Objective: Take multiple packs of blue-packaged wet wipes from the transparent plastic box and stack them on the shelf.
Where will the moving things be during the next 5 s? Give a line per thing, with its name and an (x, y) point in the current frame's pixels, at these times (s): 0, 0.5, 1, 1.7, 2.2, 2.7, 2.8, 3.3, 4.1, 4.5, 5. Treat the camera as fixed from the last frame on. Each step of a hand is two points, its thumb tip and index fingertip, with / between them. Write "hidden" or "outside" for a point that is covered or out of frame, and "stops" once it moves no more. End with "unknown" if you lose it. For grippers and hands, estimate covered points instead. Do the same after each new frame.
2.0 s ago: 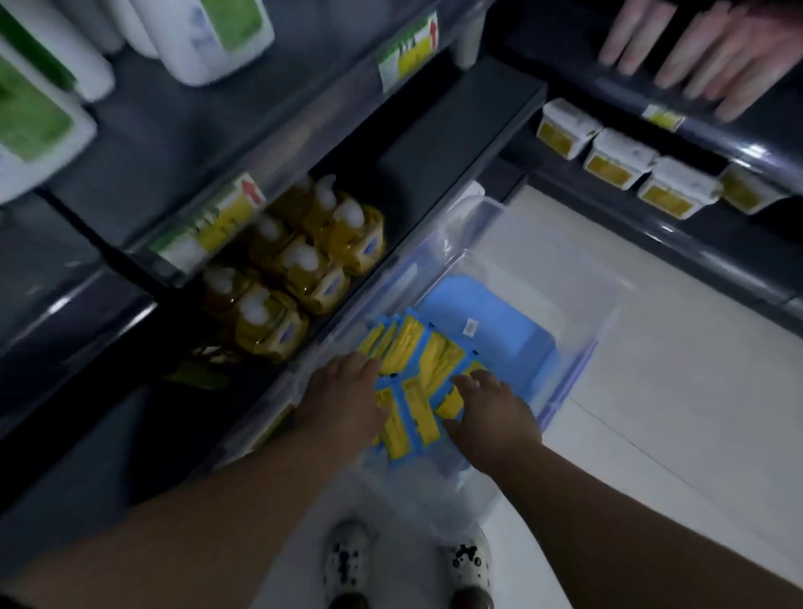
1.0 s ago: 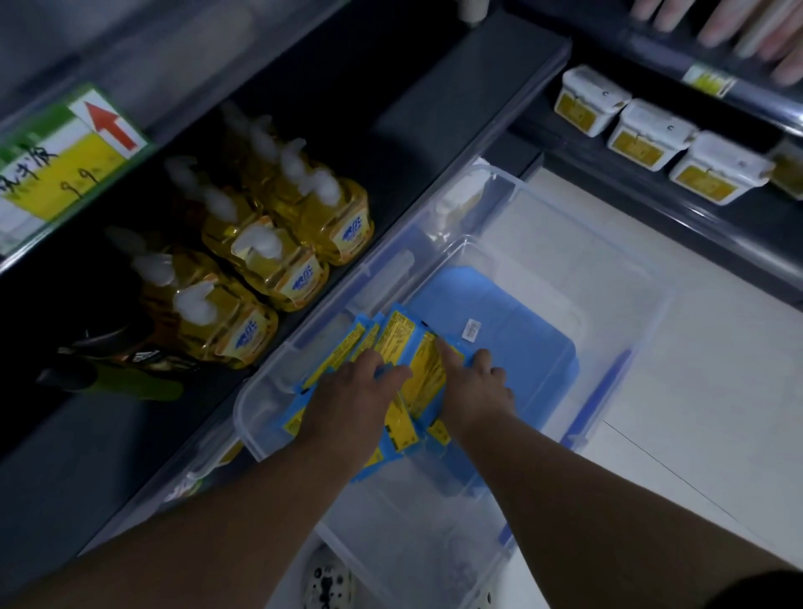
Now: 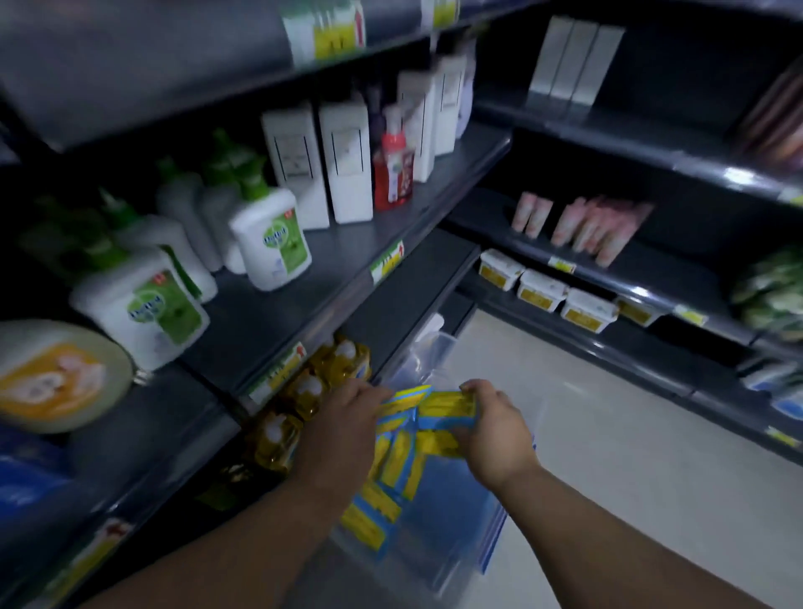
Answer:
bunch of blue-and-yellow wet wipe packs: (424, 416) (456, 355) hidden hidden hidden hidden hidden hidden hidden hidden hidden
left hand: (372, 421)/(394, 393) (465, 587)/(476, 540) unknown
right hand: (459, 430)/(460, 388) (483, 352)/(528, 300) unknown

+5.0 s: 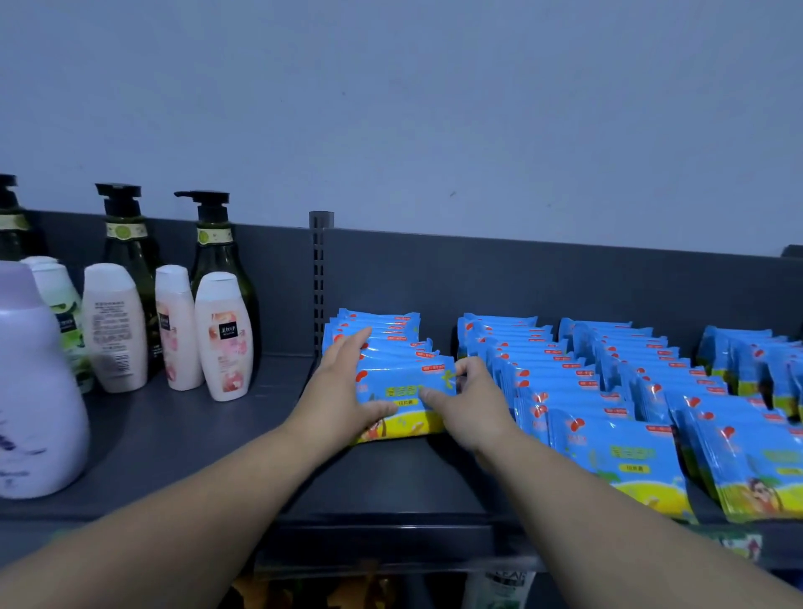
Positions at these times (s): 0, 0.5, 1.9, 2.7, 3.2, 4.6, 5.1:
left hand: (397, 405)/(370, 325) (412, 429)/(381, 344) outside outside outside outside outside
right hand: (417, 394)/(443, 382) (411, 427)/(448, 355) unknown

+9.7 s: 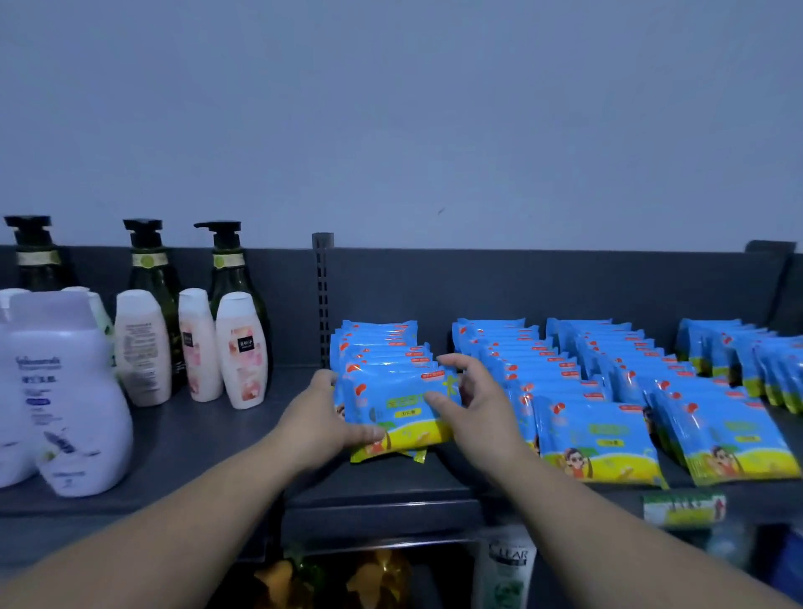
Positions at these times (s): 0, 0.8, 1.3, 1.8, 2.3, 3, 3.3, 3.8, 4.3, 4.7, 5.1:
bunch of blue-and-yellow wet wipe packs: (398, 413) (398, 413) (385, 401) stops
left hand: (384, 434)/(350, 387) (394, 435)/(359, 368) (486, 416)/(454, 337) outside outside outside outside outside outside outside outside
right hand: (427, 397)/(434, 366) (407, 431)/(429, 361) (497, 401)/(506, 337) outside outside outside outside outside outside outside outside

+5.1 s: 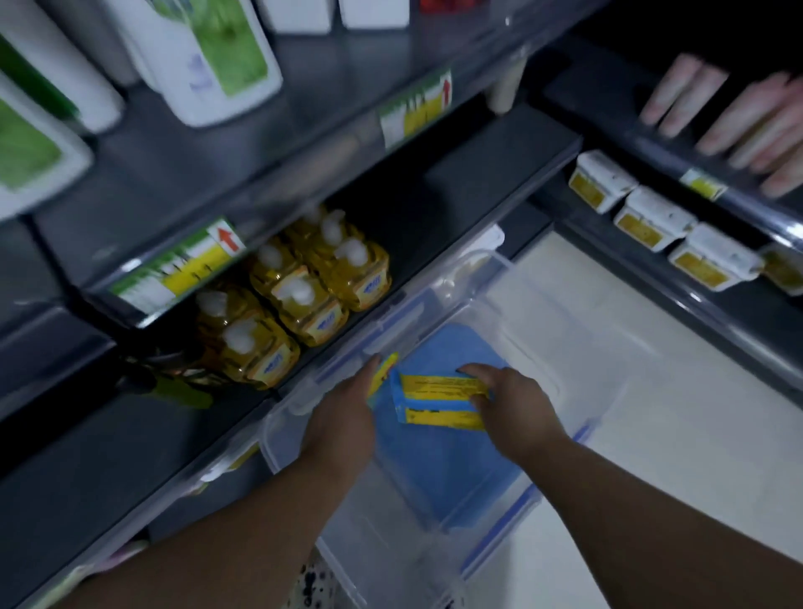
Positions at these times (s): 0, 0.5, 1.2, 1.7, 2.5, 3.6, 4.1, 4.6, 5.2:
bunch of blue-and-yellow wet wipe packs: (427, 396) (366, 309) hidden hidden hidden hidden hidden hidden hidden
left hand: (355, 400)/(372, 343) (309, 378)/(304, 273) unknown
right hand: (476, 392)/(456, 364) (500, 312)/(447, 271) unknown

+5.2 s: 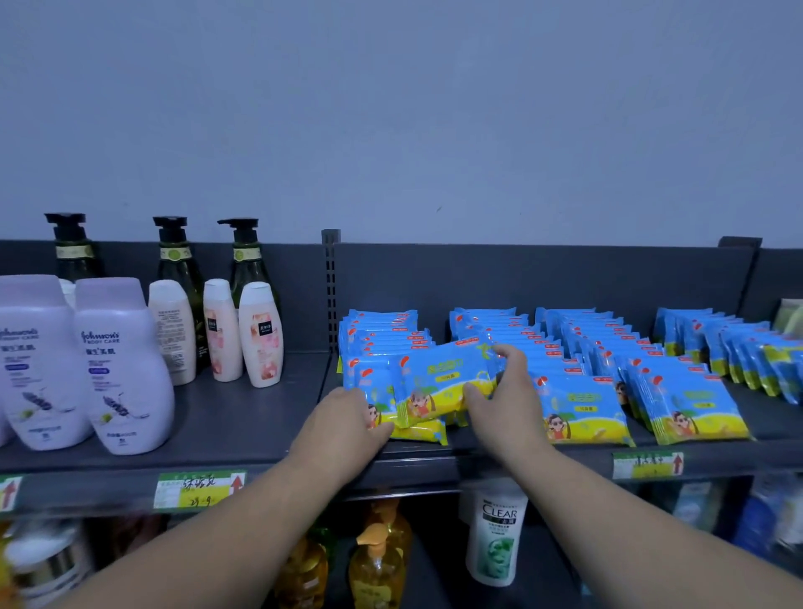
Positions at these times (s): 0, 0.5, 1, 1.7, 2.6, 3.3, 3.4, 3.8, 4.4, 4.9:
bunch of blue-and-yellow wet wipe packs: (423, 389) (415, 407) (414, 416) (400, 426) (406, 416) (406, 416) (406, 416) (406, 416) (406, 416) hidden
left hand: (392, 418)/(366, 418) (401, 416)/(379, 361) (400, 399)/(372, 353) (420, 403)/(381, 335) (393, 339)/(349, 310) (394, 335)/(370, 315) (394, 335)/(363, 310) (392, 325)/(354, 305) (399, 326)/(355, 301) (394, 330)/(369, 306)
right hand: (469, 385)/(489, 349) (426, 423)/(452, 354) (432, 405)/(446, 372) (411, 421)/(421, 345) (420, 348)/(426, 310) (385, 342)/(410, 304) (380, 344)/(406, 303) (380, 336)/(405, 306) (388, 334)/(410, 301) (394, 344)/(402, 302)

